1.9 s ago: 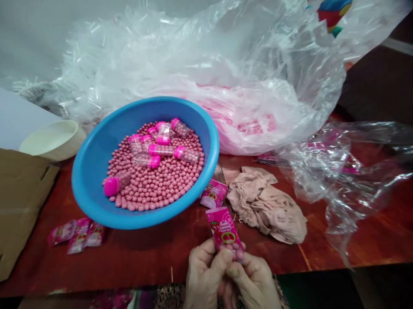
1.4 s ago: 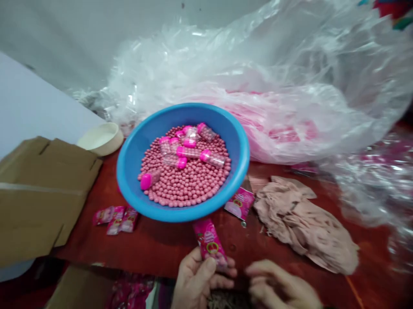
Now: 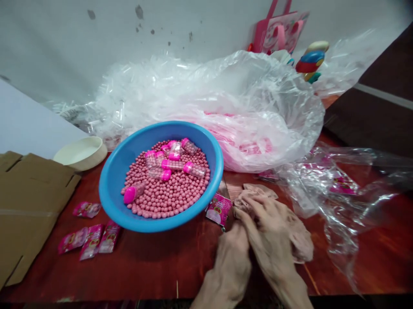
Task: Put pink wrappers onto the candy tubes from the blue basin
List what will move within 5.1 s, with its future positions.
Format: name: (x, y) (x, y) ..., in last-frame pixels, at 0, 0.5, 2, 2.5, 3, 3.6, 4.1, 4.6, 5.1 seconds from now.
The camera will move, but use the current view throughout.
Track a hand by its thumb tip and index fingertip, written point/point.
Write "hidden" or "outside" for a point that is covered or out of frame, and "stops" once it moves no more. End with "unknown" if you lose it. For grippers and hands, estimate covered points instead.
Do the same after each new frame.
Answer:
pink printed wrapper: hidden hidden (211, 239) hidden hidden (219, 242) (209, 249) (189, 260) (180, 251)
pink printed wrapper: hidden hidden hidden hidden hidden hidden (205, 229) (193, 238) (191, 242)
pink printed wrapper: hidden hidden hidden hidden hidden hidden (205, 229) (193, 238) (191, 242)
left hand: (243, 230)/(254, 221) (210, 220)/(212, 209) unknown
right hand: (243, 205)/(242, 196) (225, 202)/(222, 197) (198, 232)/(200, 219) (200, 225)/(201, 214) (202, 232)/(201, 220) (222, 212)/(226, 234) (213, 233)/(212, 249) (195, 238)/(200, 245) (226, 233)/(226, 214)

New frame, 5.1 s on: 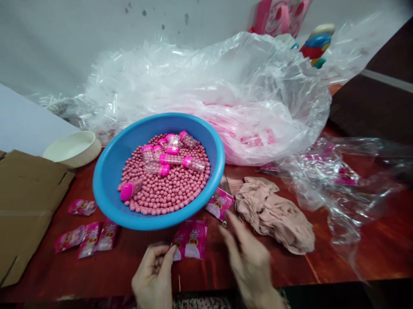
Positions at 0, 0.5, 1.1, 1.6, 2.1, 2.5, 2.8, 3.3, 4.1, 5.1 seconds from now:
pink printed wrapper: (182, 246) (212, 253) (212, 256) (184, 267) (131, 192) (125, 181) (134, 179) (159, 179) (176, 177) (166, 193)
clear candy tube with pink cap: (195, 164) (195, 164) (195, 164) (195, 164) (192, 162) (189, 164) (178, 186) (188, 198) (199, 201) (198, 213)
left hand: (178, 245)/(172, 250) (208, 245)/(202, 245) (213, 249)/(211, 247) unknown
right hand: (229, 228)/(229, 209) (276, 218)/(273, 208) (228, 260)/(223, 279) (190, 278)/(189, 288) (184, 164)/(183, 155) (184, 171)/(184, 163) (168, 196)/(176, 198) (183, 202)/(177, 191) (193, 209)/(193, 182) (190, 225)/(188, 185)

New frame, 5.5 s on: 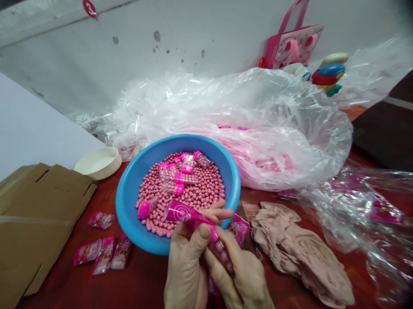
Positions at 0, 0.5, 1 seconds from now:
pink printed wrapper: (189, 218) (199, 223) (197, 237)
clear candy tube with pink cap: (218, 243) (224, 251) (220, 257)
left hand: (211, 221)/(217, 220) (209, 232)/(213, 227) (181, 229)/(180, 236)
right hand: (209, 251)/(203, 221) (213, 259)/(219, 216) (217, 271)/(205, 226)

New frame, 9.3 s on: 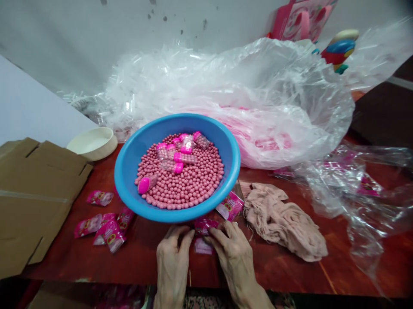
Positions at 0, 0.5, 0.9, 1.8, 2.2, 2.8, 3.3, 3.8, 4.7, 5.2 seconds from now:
pink printed wrapper: (205, 233) (215, 238) (236, 231) (243, 248) (240, 247) (200, 237) (149, 197) (134, 169) (122, 189) (144, 188)
clear candy tube with pink cap: (185, 158) (185, 158) (185, 158) (185, 158) (185, 158) (185, 158) (185, 158) (185, 158) (188, 169) (184, 202)
left hand: (191, 230)/(194, 230) (213, 232)/(213, 233) (204, 225)/(202, 213) (241, 232)/(236, 233) (240, 233)/(236, 232) (201, 233)/(184, 211) (151, 191)/(158, 192) (144, 175)/(149, 176) (118, 177)/(115, 181) (138, 170)/(139, 174)
right hand: (211, 231)/(208, 234) (219, 238)/(217, 242) (234, 227)/(231, 226) (245, 248)/(235, 246) (247, 247)/(243, 244) (225, 243)/(218, 249) (183, 207)/(179, 214) (163, 173)/(164, 185) (180, 177)/(184, 162) (192, 204)/(181, 182)

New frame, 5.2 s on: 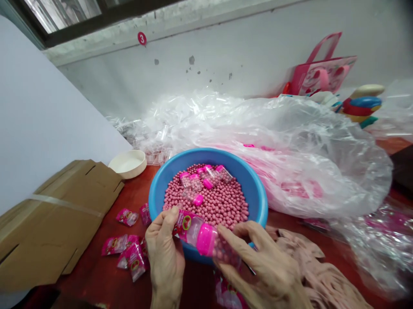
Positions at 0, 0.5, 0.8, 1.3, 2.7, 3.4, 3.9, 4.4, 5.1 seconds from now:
pink printed wrapper: (191, 229) (206, 231) (207, 220) (220, 216) (229, 216) (233, 218) (231, 216) (237, 219) (196, 201)
clear candy tube with pink cap: (218, 245) (226, 248) (231, 243) (240, 244) (246, 254) (244, 259) (243, 248) (250, 254) (230, 209)
left hand: (180, 206)/(180, 210) (197, 204)/(194, 210) (212, 213)/(197, 197) (235, 227)/(221, 203) (243, 233)/(244, 234) (249, 237)/(239, 227) (239, 238)/(231, 226) (241, 240)/(239, 234) (198, 207)/(198, 208)
right hand: (226, 250)/(219, 226) (235, 249)/(225, 230) (238, 247)/(232, 226) (243, 248)/(244, 231) (238, 256)/(245, 228) (234, 256)/(247, 234) (244, 258)/(245, 223) (250, 261)/(251, 229) (241, 229)/(229, 205)

